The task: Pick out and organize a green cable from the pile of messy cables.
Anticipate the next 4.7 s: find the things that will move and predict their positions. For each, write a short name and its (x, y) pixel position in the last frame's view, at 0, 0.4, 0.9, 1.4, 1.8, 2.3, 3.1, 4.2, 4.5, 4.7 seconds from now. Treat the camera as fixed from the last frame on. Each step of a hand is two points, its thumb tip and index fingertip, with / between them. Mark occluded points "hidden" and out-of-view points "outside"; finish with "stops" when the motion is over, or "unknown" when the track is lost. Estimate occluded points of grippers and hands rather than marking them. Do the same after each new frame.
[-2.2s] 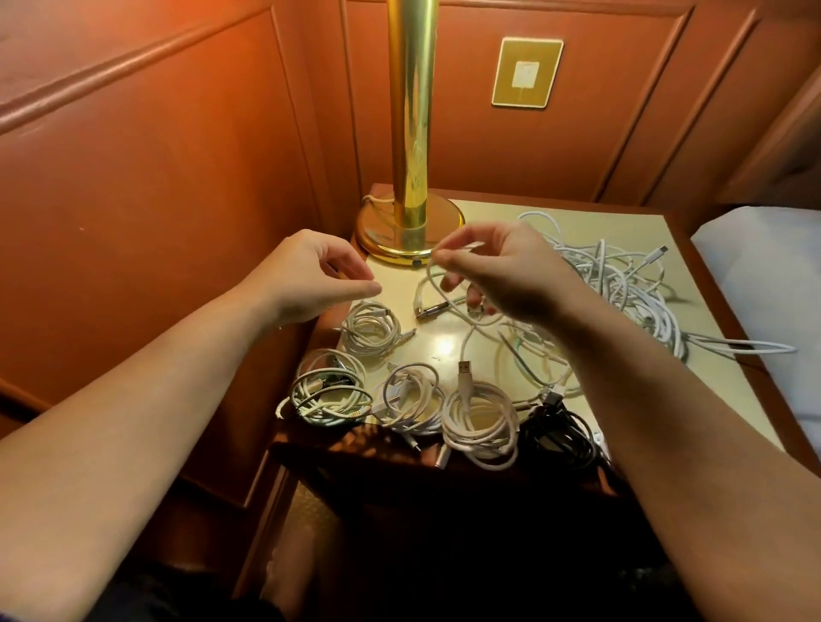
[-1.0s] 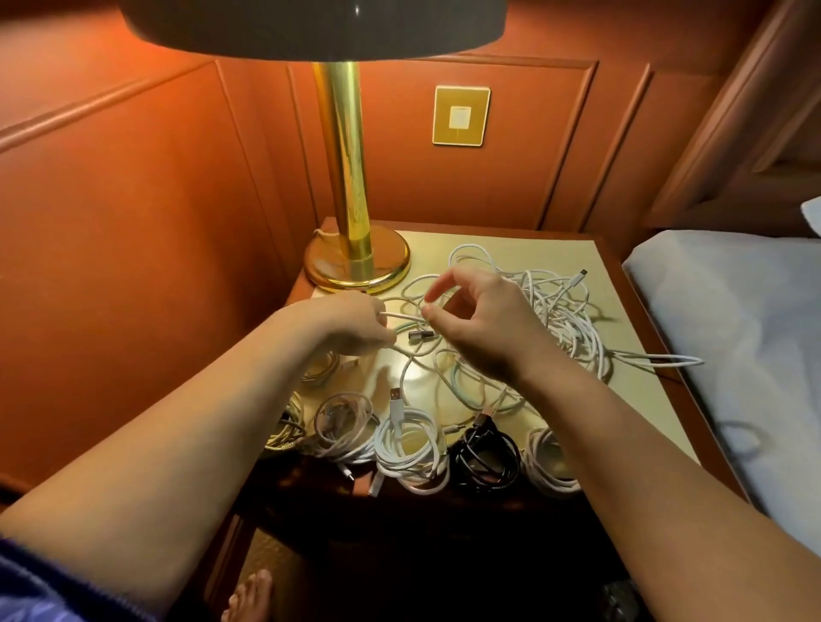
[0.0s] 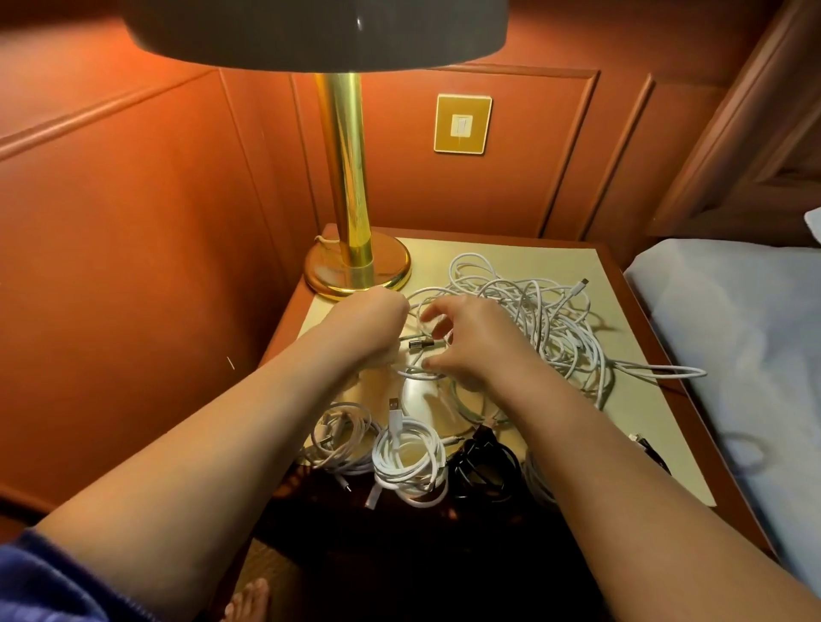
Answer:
green braided cable: (417, 340) (421, 307) (447, 221) (447, 212) (442, 197) (447, 245) (415, 227) (454, 194) (455, 235) (456, 236)
tangled pile of white cables: (539, 327) (536, 329) (555, 322) (556, 316) (556, 317) (564, 323) (553, 305) (552, 315) (569, 323) (566, 330)
left hand: (388, 336)/(394, 331) (437, 275)/(402, 306) (447, 276)/(425, 273) (466, 242)/(462, 242) (454, 223)/(452, 218) (463, 276)/(454, 274) (396, 203)/(390, 222) (433, 172)/(433, 191) (485, 279)/(470, 265) (480, 266)/(472, 261)
right hand: (429, 362)/(419, 317) (429, 325)/(434, 337) (456, 279)/(462, 283) (448, 297)/(455, 307) (445, 330)/(460, 330) (448, 287)/(455, 287) (484, 300)/(491, 318) (472, 282)/(475, 294) (479, 274)/(473, 279) (474, 273)/(470, 265)

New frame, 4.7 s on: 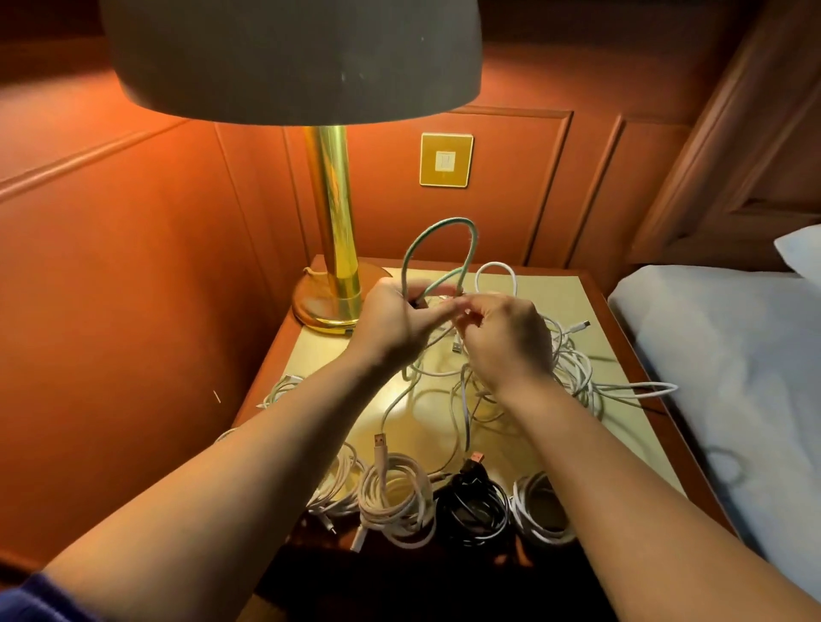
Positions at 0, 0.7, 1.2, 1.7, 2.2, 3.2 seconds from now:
green braided cable: (439, 272) (416, 231) (431, 260) (418, 265) (428, 295) (416, 336)
tangled pile of white cables: (552, 359) (544, 357) (541, 358) (513, 361) (494, 362) (483, 356)
left hand: (464, 299)/(456, 294) (429, 241)/(428, 229) (468, 297)/(463, 290) (437, 274)/(436, 270) (450, 308)/(450, 303) (445, 313)/(437, 323)
right hand: (459, 305)/(455, 297) (454, 301)/(462, 288) (452, 309)/(453, 301) (449, 321)/(460, 288) (469, 314)/(473, 312) (486, 293)/(488, 288)

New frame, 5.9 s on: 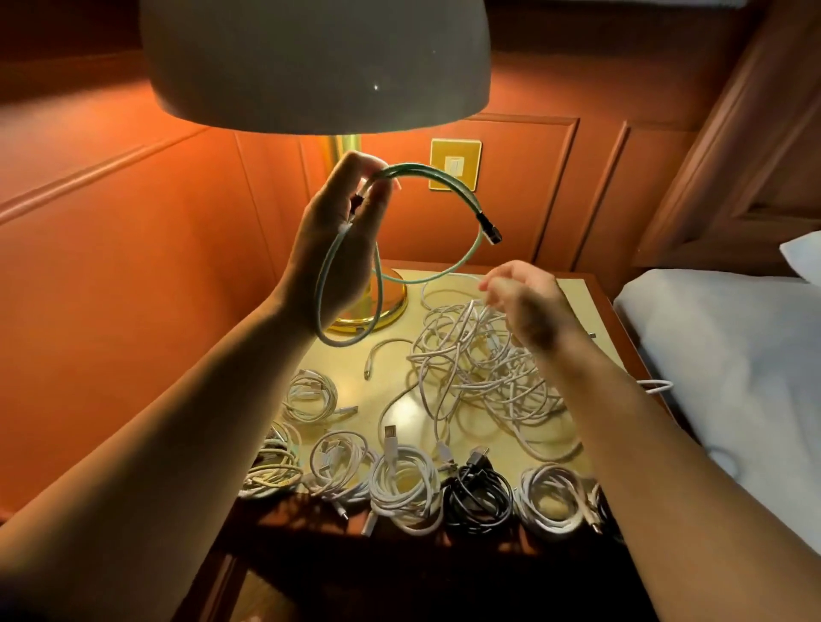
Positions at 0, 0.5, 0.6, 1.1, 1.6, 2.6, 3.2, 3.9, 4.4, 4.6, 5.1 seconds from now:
green braided cable: hidden hidden hidden outside outside (397, 616) outside (439, 621) (417, 619) (391, 569) (448, 604)
right hand: (493, 294)/(476, 288) (530, 338)/(454, 337) (521, 387)/(457, 414) outside (457, 593)/outside outside (414, 573)/(390, 611) (436, 605)/(459, 585) (395, 589)/outside (409, 568)/outside (473, 586)/(495, 600)

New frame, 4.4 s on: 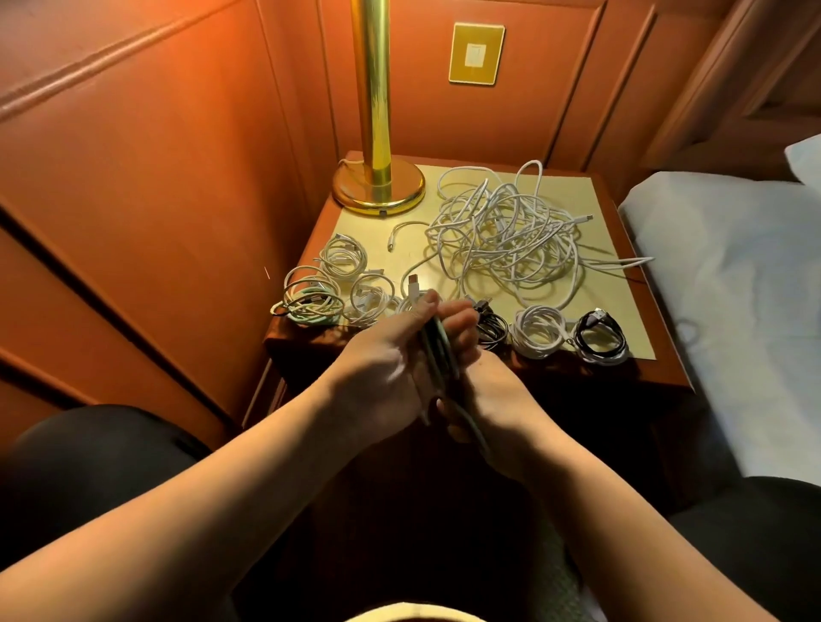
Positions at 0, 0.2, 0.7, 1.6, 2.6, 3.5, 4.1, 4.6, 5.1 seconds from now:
green braided cable: (439, 357) (419, 337) (460, 346) (404, 313) (417, 340) (420, 329) (439, 349) (447, 357) (407, 343)
left hand: (441, 293)/(476, 311) (408, 277)/(453, 286) (471, 312)/(467, 366) (406, 269)/(431, 291) (427, 268)/(396, 339) (407, 288)/(384, 318) (439, 286)/(405, 347) (448, 293)/(427, 371) (406, 270)/(390, 329)
right hand: (421, 354)/(425, 383) (431, 345)/(455, 392) (478, 325)/(492, 345) (436, 356)/(450, 403) (462, 348)/(456, 365) (485, 326)/(459, 332) (453, 337)/(427, 364) (416, 402)/(419, 374) (444, 469)/(457, 460)

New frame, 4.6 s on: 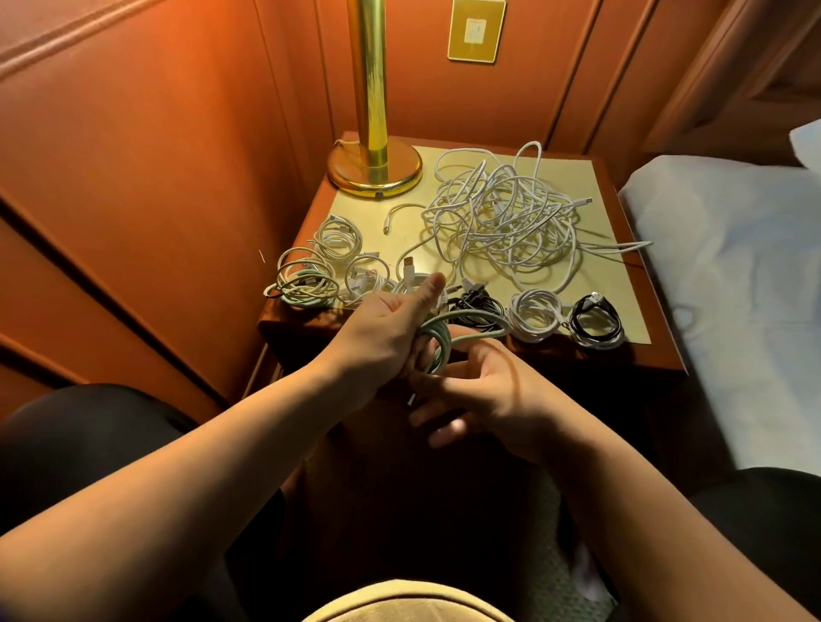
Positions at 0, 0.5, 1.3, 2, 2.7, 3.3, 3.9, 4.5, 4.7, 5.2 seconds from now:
green braided cable: (440, 340) (401, 326) (426, 350) (439, 328) (482, 322) (463, 365) (457, 360) (465, 354) (464, 353) (458, 367)
left hand: (442, 275)/(420, 353) (400, 251)/(383, 311) (452, 256)/(459, 325) (466, 292)/(443, 290) (402, 323)/(406, 327) (426, 376)/(423, 369) (412, 357)/(432, 348) (455, 351)/(467, 324) (447, 326)/(449, 315) (463, 365)/(461, 325)
right hand: (409, 384)/(412, 357) (437, 452)/(451, 443) (431, 318)/(407, 337) (473, 277)/(477, 318) (520, 281)/(530, 317) (479, 316)/(503, 353) (478, 314)/(504, 350) (492, 313)/(515, 351) (492, 309)/(515, 348) (476, 323)/(476, 360)

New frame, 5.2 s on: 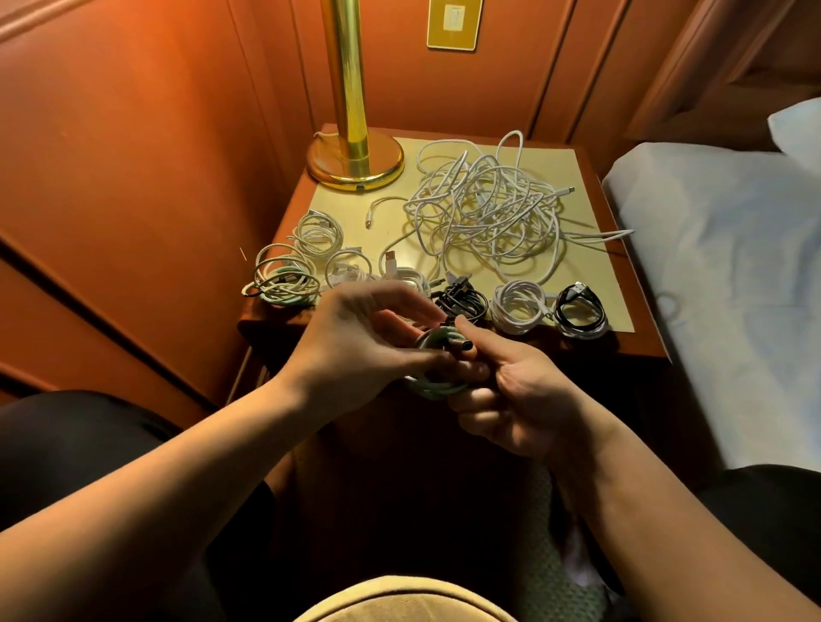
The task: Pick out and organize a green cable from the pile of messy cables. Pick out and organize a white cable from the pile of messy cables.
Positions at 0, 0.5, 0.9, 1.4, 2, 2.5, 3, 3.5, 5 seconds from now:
green braided cable: (440, 360) (433, 375) (411, 307) (353, 189) (365, 213) (385, 251) (348, 241) hidden hidden
coiled off-white cable: (283, 273) (283, 273) (283, 273) (283, 273) (283, 273) (283, 273) (283, 273) (285, 275) (274, 182)
left hand: (445, 358)/(441, 318) (447, 335)/(453, 310) (428, 270)/(426, 236) (358, 167)/(359, 156) (372, 192)/(374, 185) (390, 242)/(389, 226) (290, 287)/(283, 253) (284, 263)/(285, 238) (269, 178)/(250, 171)
right hand: (457, 315)/(458, 353) (444, 332)/(456, 361) (439, 275)/(435, 291) (405, 171)/(402, 177) (379, 256)/(392, 240) (408, 225)/(400, 221) (312, 260)/(308, 238) (298, 287)/(292, 253) (292, 181)/(278, 224)

